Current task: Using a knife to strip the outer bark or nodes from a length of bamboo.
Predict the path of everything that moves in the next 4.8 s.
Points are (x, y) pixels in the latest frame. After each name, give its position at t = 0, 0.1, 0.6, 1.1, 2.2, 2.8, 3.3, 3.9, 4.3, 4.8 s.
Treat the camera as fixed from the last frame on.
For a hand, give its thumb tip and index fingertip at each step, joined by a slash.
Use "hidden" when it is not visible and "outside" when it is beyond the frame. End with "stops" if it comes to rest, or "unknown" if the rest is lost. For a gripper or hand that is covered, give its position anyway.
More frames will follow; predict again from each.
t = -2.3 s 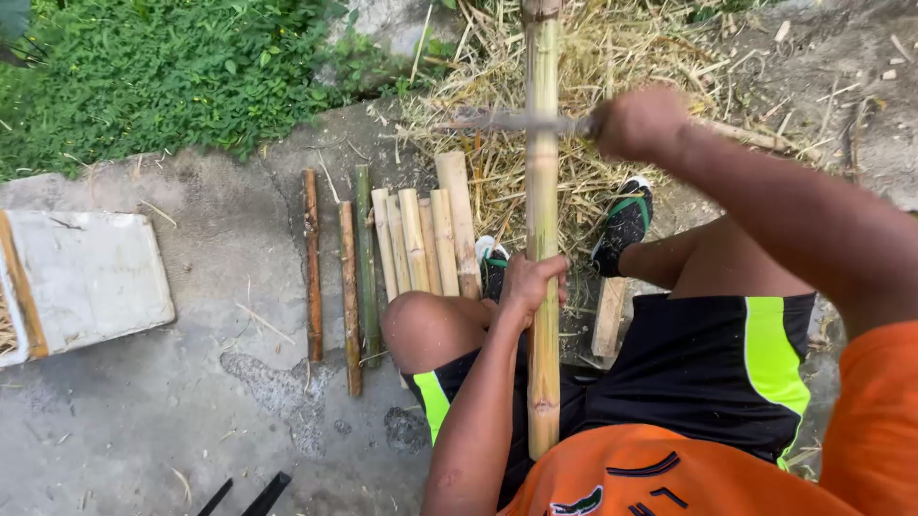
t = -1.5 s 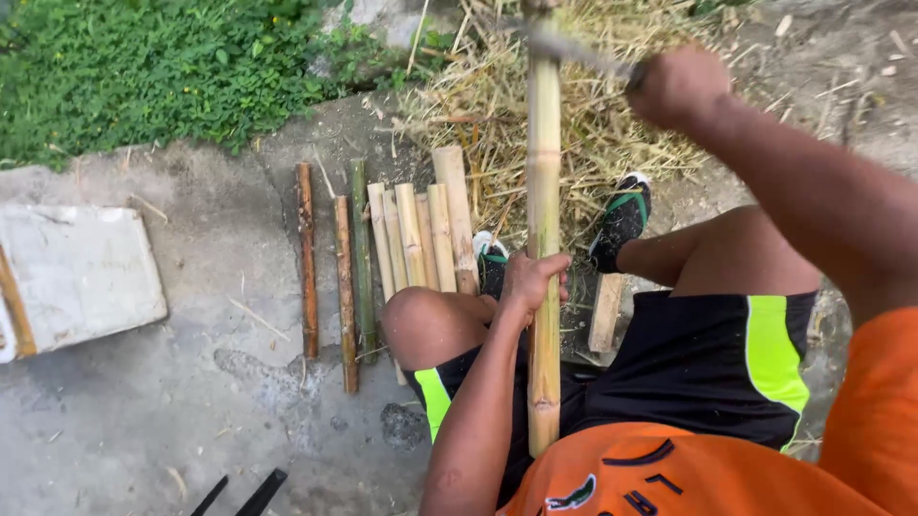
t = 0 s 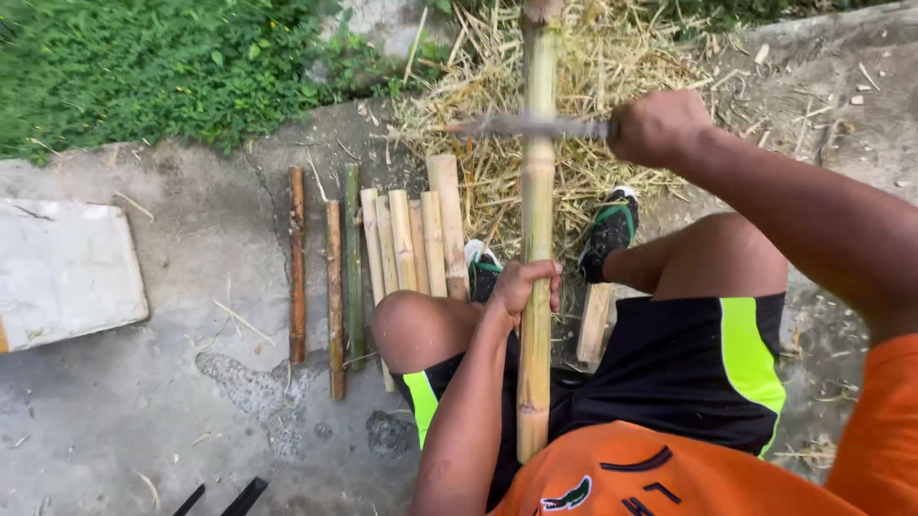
steel knife with dark handle: (552, 128) (566, 111) (569, 91) (571, 87) (545, 130) (547, 133) (583, 85) (571, 95) (588, 59) (552, 124)
right hand: (628, 109)/(648, 121) (622, 130)/(640, 139) (633, 100)/(655, 117) (630, 98)/(642, 112) (602, 130)/(628, 138) (612, 128)/(642, 139) (630, 101)/(642, 117) (634, 110)/(645, 119) (634, 101)/(650, 112) (629, 100)/(649, 116)

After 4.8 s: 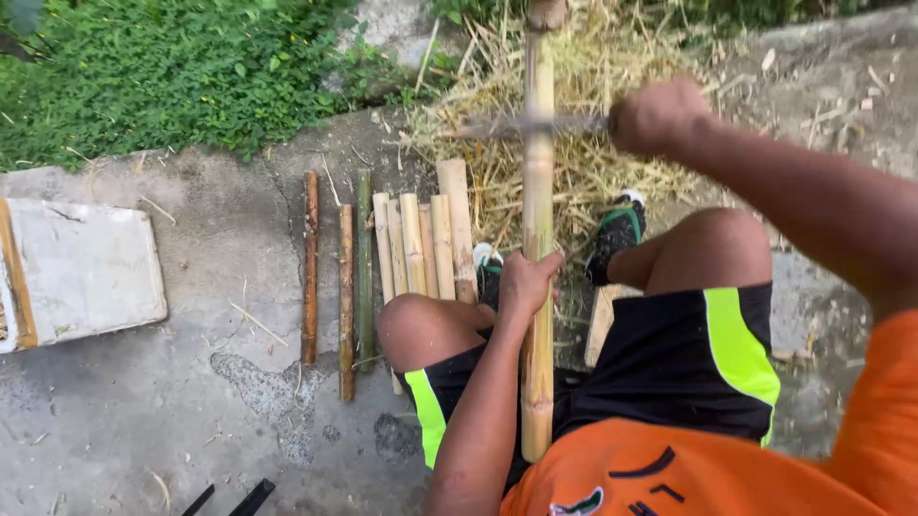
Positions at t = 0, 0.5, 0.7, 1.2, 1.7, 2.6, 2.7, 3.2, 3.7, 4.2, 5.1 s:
steel knife with dark handle: (556, 125) (587, 63) (560, 136) (585, 81) (582, 57) (568, 93) (548, 170) (562, 62) (582, 65) (553, 146) (548, 135)
left hand: (560, 252)/(554, 265) (563, 254)/(546, 263) (563, 251)/(539, 259) (562, 254)/(554, 272) (562, 261)/(556, 276) (566, 261)/(553, 258) (564, 257)/(551, 256) (564, 256)/(555, 259) (568, 262)/(554, 265) (566, 260)/(541, 260) (562, 261)/(532, 263)
right hand: (631, 101)/(652, 117) (643, 88)/(664, 105) (616, 136)/(638, 140) (639, 87)/(659, 110) (634, 94)/(651, 114) (597, 115)/(636, 136) (574, 150)/(617, 165) (594, 94)/(645, 103) (596, 100)/(638, 97) (592, 118)/(623, 105) (586, 128)/(633, 137)

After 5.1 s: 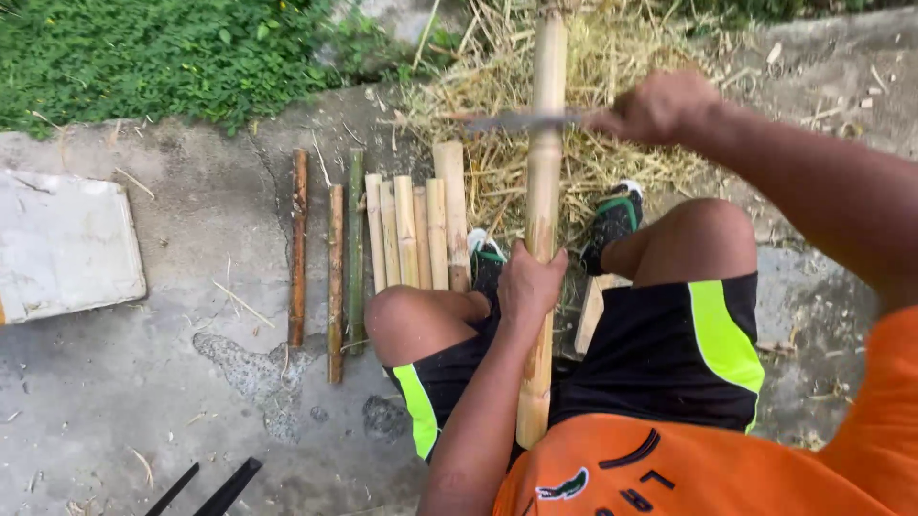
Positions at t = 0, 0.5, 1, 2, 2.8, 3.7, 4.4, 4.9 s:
steel knife with dark handle: (552, 119) (549, 133) (577, 43) (553, 104) (562, 98) (573, 71) stops
right hand: (594, 112)/(641, 123) (590, 105)/(633, 108) (614, 98)/(624, 89) (585, 102)/(630, 104) (599, 96)/(640, 104) (588, 94)/(645, 118) (599, 99)/(634, 104) (620, 107)/(620, 92)

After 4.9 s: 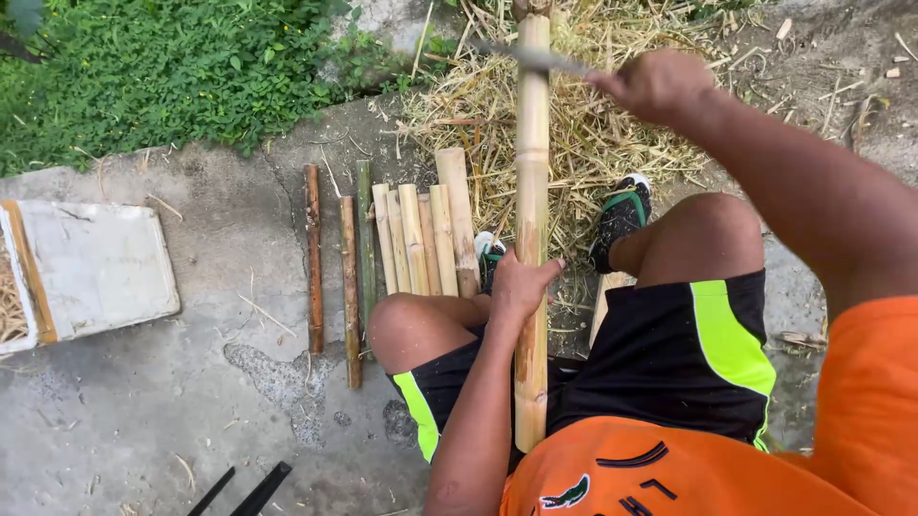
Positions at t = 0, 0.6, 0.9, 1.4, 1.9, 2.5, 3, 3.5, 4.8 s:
steel knife with dark handle: (556, 62) (569, 35) (575, 44) (564, 71) (565, 101) (581, 50) (549, 141) (562, 80) (568, 153)
left hand: (561, 260)/(540, 256) (559, 265)/(549, 260) (553, 261)/(560, 258) (575, 237)/(541, 238) (569, 244)/(547, 247) (566, 250)/(543, 252) (571, 252)/(542, 252) (566, 255)/(538, 255) (565, 257)/(534, 259)
right hand: (613, 95)/(614, 79) (602, 62)/(648, 91) (596, 91)/(636, 93) (587, 113)/(618, 122) (611, 136)/(630, 145) (627, 73)/(643, 89) (631, 92)/(653, 84) (628, 88)/(658, 106) (667, 119)/(672, 111)

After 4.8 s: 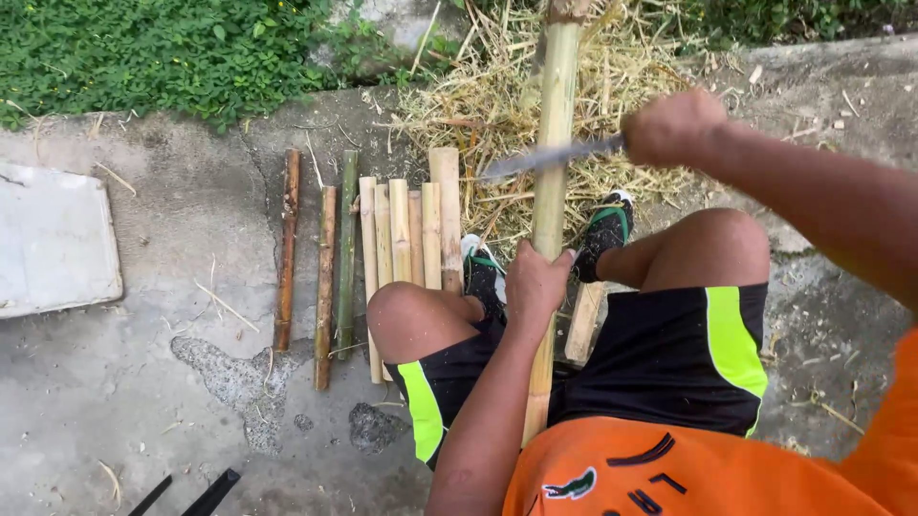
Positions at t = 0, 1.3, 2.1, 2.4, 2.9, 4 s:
steel knife with dark handle: (571, 152) (558, 133) (581, 102) (585, 63) (592, 82) (604, 63)
left hand: (572, 253)/(538, 255) (574, 252)/(552, 250) (575, 251)/(559, 253) (577, 254)/(557, 252) (574, 254)/(557, 250) (571, 257)/(550, 258)
right hand: (670, 124)/(674, 116) (614, 151)/(637, 156) (622, 142)/(643, 148) (635, 113)/(643, 125) (634, 128)/(650, 138) (646, 102)/(665, 111)

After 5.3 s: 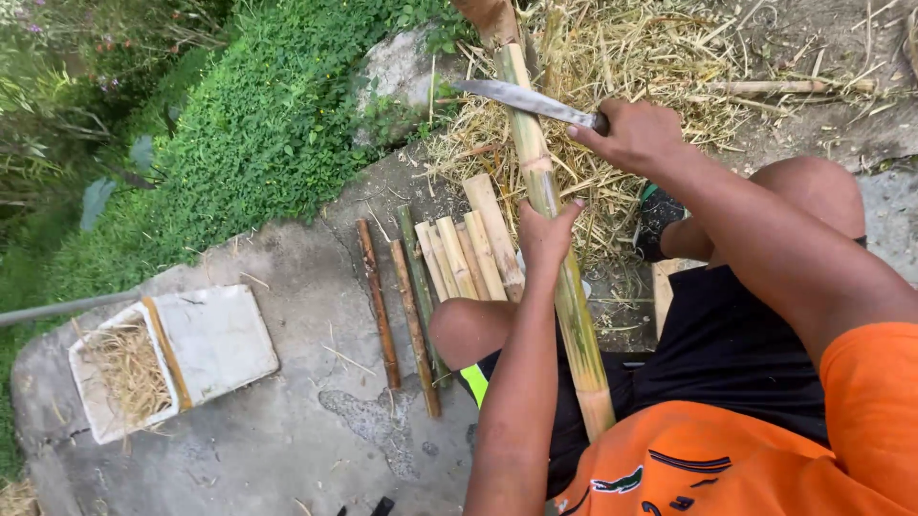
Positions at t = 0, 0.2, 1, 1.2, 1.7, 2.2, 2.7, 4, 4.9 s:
long bamboo pole: (554, 236) (556, 231) (553, 204) (548, 204) (542, 209) (536, 215) (539, 221) (539, 217) (548, 230)
steel knife with dark handle: (545, 106) (543, 110) (553, 157) (547, 162) (538, 156) (553, 108) (537, 135) (546, 143) (552, 170)
left hand: (580, 202)/(546, 205) (579, 195)/(557, 200) (576, 189)/(556, 192) (570, 192)/(556, 198) (575, 219)/(541, 220) (572, 235)/(563, 247) (572, 241)/(560, 249) (568, 246)/(565, 248) (572, 251)/(571, 258)
right hand: (572, 133)/(608, 139) (566, 130)/(614, 143) (589, 160)/(644, 138) (587, 163)/(647, 143) (575, 163)/(636, 151) (581, 152)/(633, 134) (566, 140)/(619, 112) (579, 122)/(647, 116) (577, 158)/(649, 140)

